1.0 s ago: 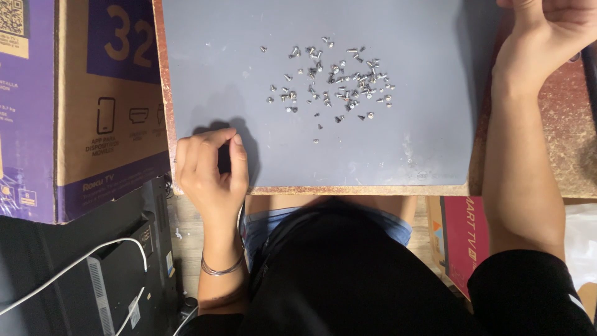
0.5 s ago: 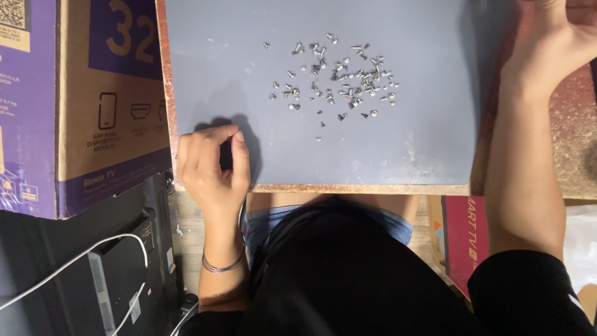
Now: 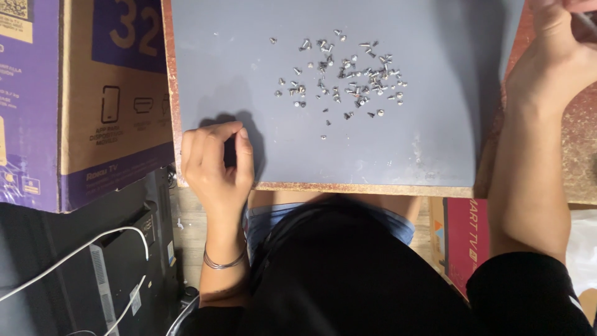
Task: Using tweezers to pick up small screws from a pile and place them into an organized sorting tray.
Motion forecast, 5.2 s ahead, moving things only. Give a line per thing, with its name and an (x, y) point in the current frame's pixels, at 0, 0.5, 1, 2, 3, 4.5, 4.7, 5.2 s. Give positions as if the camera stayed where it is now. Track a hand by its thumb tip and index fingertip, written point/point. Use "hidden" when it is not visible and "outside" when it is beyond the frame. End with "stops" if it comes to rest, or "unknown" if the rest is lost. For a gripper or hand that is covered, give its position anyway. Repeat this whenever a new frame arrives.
metal tweezers: (587, 21) (579, 30) (536, 18) (426, 93) (354, 110) (368, 105) (366, 106) (378, 94)
small silver screw: hidden hidden hidden hidden (296, 95) (300, 95) (300, 95) (308, 90)
right hand: outside/(567, 21) outside/(561, 23) (505, 2)/(524, 16) (388, 96)/(412, 92) (324, 110)/(330, 100) (342, 100)/(347, 97) (339, 102)/(345, 98) (352, 90)/(357, 84)

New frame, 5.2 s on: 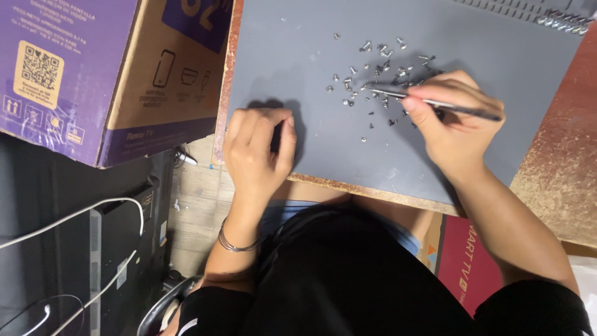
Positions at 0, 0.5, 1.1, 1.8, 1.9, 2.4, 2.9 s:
metal tweezers: (433, 103) (534, 56) (527, 58) (502, 61) (499, 64) (495, 66) (502, 64)
small silver screw: (363, 88) (470, 47) (446, 35) (440, 30) (439, 33) (437, 34) (442, 31)
right hand: (406, 95)/(414, 90) (535, 47)/(528, 50) (507, 43)/(510, 44) (478, 45)/(486, 46) (474, 47)/(482, 48) (469, 48)/(478, 51) (476, 45)/(485, 46)

